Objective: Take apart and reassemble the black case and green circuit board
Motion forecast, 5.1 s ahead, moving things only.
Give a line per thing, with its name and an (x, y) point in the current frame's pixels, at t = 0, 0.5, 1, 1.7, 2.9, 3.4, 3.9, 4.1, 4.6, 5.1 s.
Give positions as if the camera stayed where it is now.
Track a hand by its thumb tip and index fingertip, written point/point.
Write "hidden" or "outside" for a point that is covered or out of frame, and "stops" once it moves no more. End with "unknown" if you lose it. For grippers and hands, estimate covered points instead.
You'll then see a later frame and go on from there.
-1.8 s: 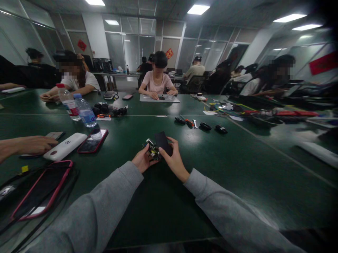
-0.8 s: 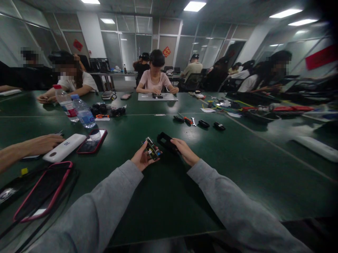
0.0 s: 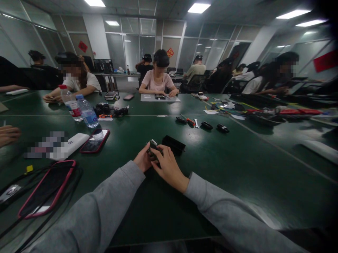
black plastic case: (174, 145) (174, 145) (174, 145) (174, 145) hidden hidden (264, 116) (193, 130) (157, 154) (159, 153)
green circuit board: (153, 150) (164, 144) (159, 149) (173, 135) hidden hidden (264, 112) (193, 128) (157, 150) (157, 152)
left hand: (150, 143)/(157, 147) (156, 147)/(155, 145) (157, 149)/(155, 148) (158, 148)/(158, 147) (157, 148)/(159, 148) (158, 148)/(159, 148) (154, 146)/(156, 145) (154, 146)/(155, 143) (155, 147)/(152, 144) (152, 145)/(152, 139)
right hand: (155, 162)/(151, 150) (169, 146)/(168, 138) (162, 154)/(161, 145) (171, 140)/(173, 129) unknown

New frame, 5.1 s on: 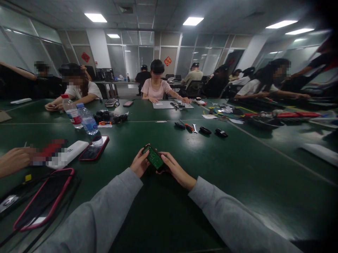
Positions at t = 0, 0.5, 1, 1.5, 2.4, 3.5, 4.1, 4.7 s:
black plastic case: (155, 160) (160, 152) (156, 158) (156, 156) hidden (163, 158) stops
green circuit board: (155, 158) (154, 154) (151, 153) (149, 152) (145, 151) (146, 152) (151, 154) (161, 151)
left hand: (149, 151)/(149, 145) (152, 152)/(155, 150) (155, 155)/(155, 150) (154, 154)/(152, 150) (141, 146)/(144, 144) (143, 146)/(145, 148) (146, 147)/(153, 149) (150, 146)/(156, 145)
right hand: (164, 156)/(159, 154) (161, 159)/(163, 146) (157, 167)/(161, 150) (157, 166)/(163, 150) unknown

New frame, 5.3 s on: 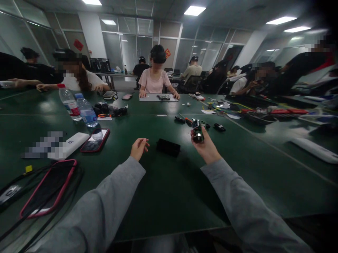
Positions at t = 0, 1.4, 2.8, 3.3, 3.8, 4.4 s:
black plastic case: (168, 148) (168, 148) hidden hidden (259, 136) (156, 147)
green circuit board: (198, 131) (180, 135) hidden hidden (257, 135) (152, 146)
left hand: (146, 139)/(147, 141) (149, 141)/(150, 143) (149, 141)/(149, 144) (149, 142)/(150, 144) (149, 141)/(149, 143) (153, 143)/(148, 140)
right hand: (201, 126)/(196, 128) (178, 136)/(181, 131) unknown

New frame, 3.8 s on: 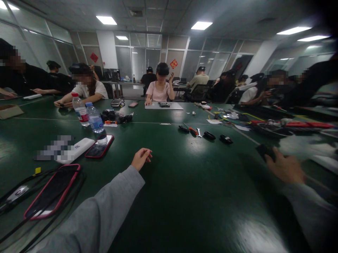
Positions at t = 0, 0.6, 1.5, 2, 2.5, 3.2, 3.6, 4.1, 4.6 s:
black plastic case: (266, 154) (152, 160) (161, 155) (158, 159) (170, 149) (167, 154) (165, 155) (165, 157) (163, 158)
green circuit board: (267, 150) (152, 156) (151, 151) (151, 154) stops
left hand: (150, 151)/(150, 153) (153, 153)/(150, 150) (155, 151)/(158, 150) (155, 153)/(156, 153) (147, 148)/(151, 150) (144, 147)/(151, 150) (144, 147)/(151, 150) (145, 148)/(152, 151) (146, 147)/(154, 150)
right hand: (256, 151)/(267, 147) (156, 165)/(157, 150) (160, 164)/(163, 150) (157, 169)/(161, 154) (167, 154)/(174, 145) (170, 151)/(168, 148) (169, 151)/(167, 150) (168, 152)/(165, 153) (159, 165)/(156, 157)

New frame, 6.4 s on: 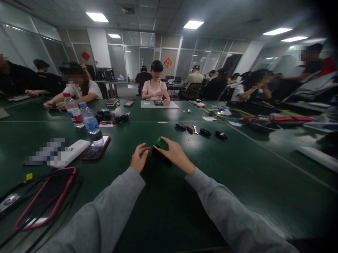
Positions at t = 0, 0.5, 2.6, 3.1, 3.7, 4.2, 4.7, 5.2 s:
black plastic case: (162, 156) (159, 156) (246, 146) (152, 160) (156, 161) (158, 158) (158, 157) (164, 154)
green circuit board: (162, 145) (159, 149) (247, 143) (152, 156) (155, 159) stops
left hand: (149, 151)/(147, 145) (151, 154)/(149, 146) (152, 154)/(151, 148) (151, 152)/(147, 148) (151, 150)/(151, 145) (154, 151)/(158, 152) (152, 151)/(156, 152) (148, 149)/(153, 149)
right hand: (159, 149)/(161, 138) (159, 153)/(159, 142) (238, 146)/(246, 140) (156, 167)/(153, 153) (164, 158)/(158, 155) (158, 166)/(161, 152) (158, 166)/(161, 152) (163, 160)/(167, 148)

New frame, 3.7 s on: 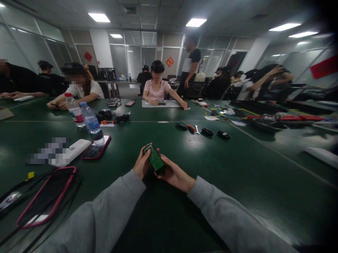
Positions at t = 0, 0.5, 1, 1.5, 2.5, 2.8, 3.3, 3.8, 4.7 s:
black plastic case: (155, 161) (157, 158) (157, 157) (163, 153) (164, 152) (167, 154) (172, 157) stops
green circuit board: (154, 158) (154, 158) (153, 158) (153, 158) (150, 156) (150, 157) (151, 157) (152, 158) (176, 142)
left hand: (151, 149)/(151, 144) (153, 151)/(157, 151) (151, 150)/(156, 151) (148, 148)/(152, 148) (142, 147)/(150, 150) (142, 147)/(151, 150) (142, 147)/(151, 150) (145, 148)/(158, 152) (179, 191)/(186, 185)
right hand: (163, 158)/(157, 155) (157, 165)/(161, 152) (157, 165)/(160, 152) (162, 159)/(166, 147) (169, 152)/(168, 147) (171, 150)/(169, 150) (181, 145)/(179, 141) (151, 171)/(149, 156) (174, 144)/(175, 132)

